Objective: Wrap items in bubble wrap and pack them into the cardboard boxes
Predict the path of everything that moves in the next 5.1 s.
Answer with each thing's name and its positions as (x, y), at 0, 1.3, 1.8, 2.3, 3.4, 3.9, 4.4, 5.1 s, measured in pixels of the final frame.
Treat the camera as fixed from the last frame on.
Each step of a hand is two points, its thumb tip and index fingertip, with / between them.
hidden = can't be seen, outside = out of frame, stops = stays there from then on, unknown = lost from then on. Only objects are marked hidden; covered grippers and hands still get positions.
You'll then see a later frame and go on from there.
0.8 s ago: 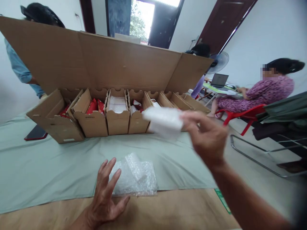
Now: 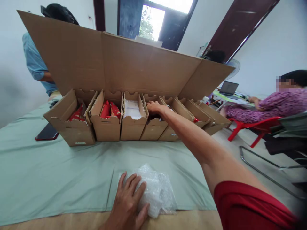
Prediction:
folded bubble wrap piece: hidden (131, 103) (135, 173) hidden hidden hidden hidden hidden
left hand: (144, 198)/(147, 185) (146, 200)/(146, 179) (148, 201)/(148, 181) (151, 202)/(148, 180) (149, 199)/(149, 180) (150, 200)/(151, 179) (149, 200)/(150, 179) (140, 205)/(139, 179)

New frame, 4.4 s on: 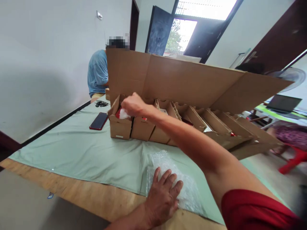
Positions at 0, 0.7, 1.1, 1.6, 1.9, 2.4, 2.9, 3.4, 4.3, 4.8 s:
pile of bubble wrap: (175, 180) (175, 180) (179, 185) (181, 185) (164, 167) (71, 135) (75, 134) (75, 134) (66, 138) hidden
folded bubble wrap piece: hidden (190, 173) (189, 166) hidden hidden hidden hidden hidden hidden hidden
left hand: (179, 200)/(181, 181) (173, 200)/(176, 175) (168, 195)/(172, 170) (164, 190)/(170, 168) (149, 185)/(153, 163) (64, 146)/(61, 129) (64, 133)/(61, 126) (64, 130)/(62, 123) (70, 126)/(69, 121) unknown

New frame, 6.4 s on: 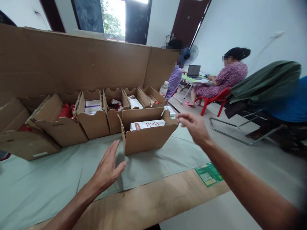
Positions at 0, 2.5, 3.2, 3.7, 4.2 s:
bubble wrap sheet: hidden (84, 185) (125, 171) (134, 167) (164, 138)
left hand: (123, 159)/(119, 140) (73, 179)/(76, 177) (113, 181)/(113, 165) (112, 186)/(114, 175) unknown
right hand: (176, 116)/(173, 117) (133, 181)/(127, 161) (132, 159)/(131, 162) (140, 155)/(141, 155) (166, 132)/(164, 138)

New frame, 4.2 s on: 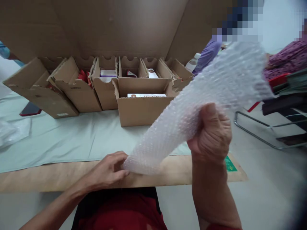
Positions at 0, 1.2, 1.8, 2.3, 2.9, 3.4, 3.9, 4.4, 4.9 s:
bubble wrap sheet: (192, 109) (113, 172) (125, 151) (128, 155) (132, 155) (132, 155) (131, 154) (128, 153) (127, 155)
cardboard box with Su-per Meal carton: (145, 102) (145, 102) (145, 102) (145, 102) (145, 102) (138, 102) stops
right hand: (196, 103)/(190, 111) (112, 148)/(110, 151) (123, 132)/(121, 120) (164, 139)/(162, 135) (159, 123)/(161, 116) (157, 123)/(156, 114) (147, 150)/(148, 136) (160, 156)/(157, 143) (171, 172)/(163, 170)

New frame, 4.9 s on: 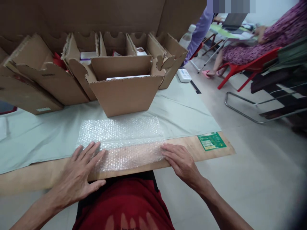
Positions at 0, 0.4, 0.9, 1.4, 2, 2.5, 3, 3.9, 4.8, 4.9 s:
bubble wrap sheet: (122, 144) (126, 142) (125, 141) (117, 145) (102, 149) (93, 129) (90, 131) (90, 137) (86, 143) (90, 146)
left hand: (103, 174)/(105, 149) (83, 152)/(83, 151) (87, 145)/(81, 141) (70, 131)/(68, 127) (97, 158)/(105, 147) (94, 151)/(92, 140) (96, 152)/(93, 144) (86, 152)/(88, 145) (86, 147)/(89, 138) (93, 150)/(94, 140)
right hand: (167, 155)/(159, 154) (171, 147)/(171, 135) (163, 135)/(164, 125) (154, 152)/(152, 135) (118, 174)/(114, 174) (100, 128)/(107, 118) (110, 144)/(102, 144) (102, 144)/(95, 139) (96, 148)/(95, 138) (96, 152)/(97, 128)

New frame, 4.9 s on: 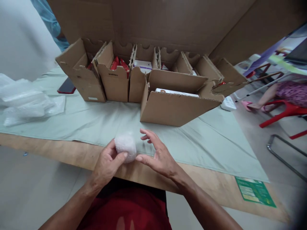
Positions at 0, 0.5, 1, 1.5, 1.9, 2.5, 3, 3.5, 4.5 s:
bubble wrap sheet: (126, 147) (148, 149) (169, 85) (154, 85) (154, 91) (153, 85) (153, 91) (153, 93) (135, 126)
cardboard box with Su-per Meal carton: (177, 100) (177, 100) (177, 100) (177, 100) (177, 100) (177, 100) (177, 100) (177, 100) (167, 127)
left hand: (128, 152)/(128, 142) (135, 158)/(138, 148) (131, 152)/(136, 148) (131, 154)/(136, 150) (133, 154)/(137, 150) (133, 153)/(138, 149) (133, 154)/(137, 150) (130, 153)/(134, 146) (140, 144)/(135, 128)
right hand: (133, 157)/(136, 132) (162, 143)/(163, 140) (175, 80)/(180, 82) (153, 82)/(152, 75) (153, 89)/(152, 88) (155, 84)/(154, 82) (153, 94)/(148, 91) (167, 81)/(162, 81) (192, 142)/(191, 129)

